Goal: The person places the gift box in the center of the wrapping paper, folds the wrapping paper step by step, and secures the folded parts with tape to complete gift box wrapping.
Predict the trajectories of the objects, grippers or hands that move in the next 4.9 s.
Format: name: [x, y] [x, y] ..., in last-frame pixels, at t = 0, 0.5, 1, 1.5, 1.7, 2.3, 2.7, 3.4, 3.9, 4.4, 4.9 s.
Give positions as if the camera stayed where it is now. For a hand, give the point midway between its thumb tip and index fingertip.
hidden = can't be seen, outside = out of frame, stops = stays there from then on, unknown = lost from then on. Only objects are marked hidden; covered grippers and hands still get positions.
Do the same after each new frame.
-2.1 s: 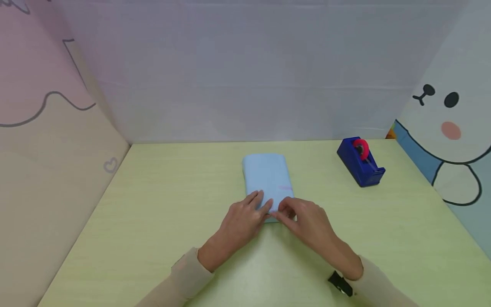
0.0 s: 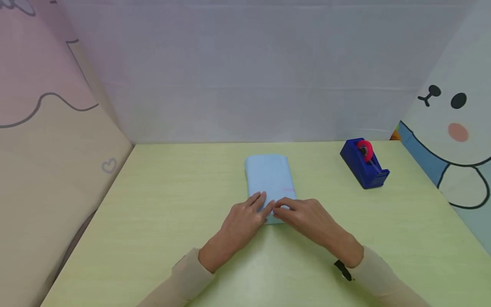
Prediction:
left hand: [267, 209] [267, 208] [270, 209] [271, 210] [270, 210] [262, 201] [258, 195] [266, 207] stops
right hand: [275, 215] [277, 216] [275, 215] [276, 216] [276, 214] [286, 202] [291, 196] [274, 202] stops

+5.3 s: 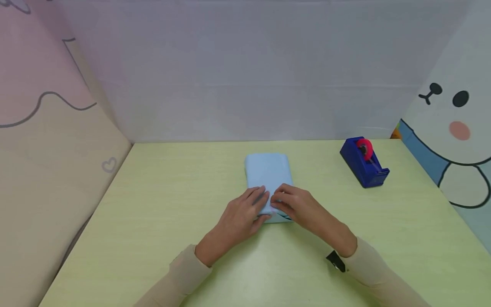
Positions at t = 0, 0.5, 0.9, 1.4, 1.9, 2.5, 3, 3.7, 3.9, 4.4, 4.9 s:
left hand: [268, 205] [269, 206] [267, 206] [268, 207] [268, 207] [268, 207] [269, 207] [254, 192] [254, 192] [255, 191] [254, 184]
right hand: [272, 205] [271, 203] [273, 206] [274, 209] [272, 205] [271, 198] [273, 200] [287, 189] [286, 190] [287, 190] [290, 189]

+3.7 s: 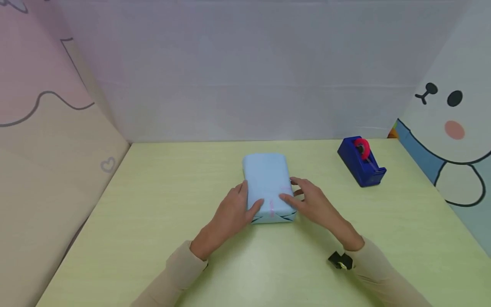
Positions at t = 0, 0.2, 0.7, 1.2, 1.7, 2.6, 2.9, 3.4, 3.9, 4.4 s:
left hand: [253, 191] [252, 191] [253, 190] [252, 183] [254, 188] [253, 194] [252, 194] [252, 191] [249, 188] [261, 199]
right hand: [285, 188] [283, 189] [285, 189] [288, 187] [291, 191] [292, 198] [295, 199] [296, 194] [298, 197] [289, 204]

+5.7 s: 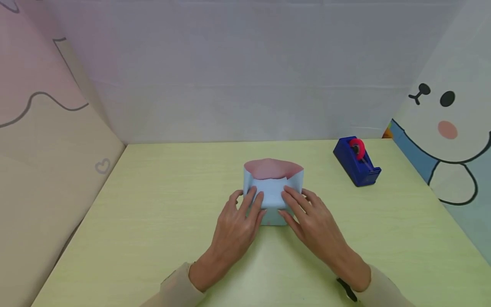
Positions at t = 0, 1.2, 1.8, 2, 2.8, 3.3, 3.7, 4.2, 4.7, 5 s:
left hand: [261, 202] [257, 194] [246, 179] [244, 180] [246, 183] stops
right hand: [281, 204] [282, 195] [295, 183] [291, 184] [289, 182] [290, 186] [290, 187] [288, 187] [289, 188] [294, 189]

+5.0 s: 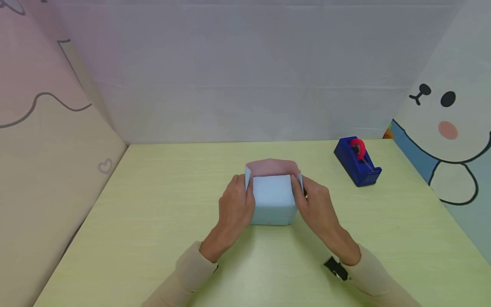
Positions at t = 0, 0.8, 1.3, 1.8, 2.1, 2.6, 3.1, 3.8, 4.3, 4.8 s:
left hand: [250, 184] [248, 178] [246, 181] [248, 186] [246, 184] [249, 187] [249, 185] [258, 186] [275, 201] [277, 203]

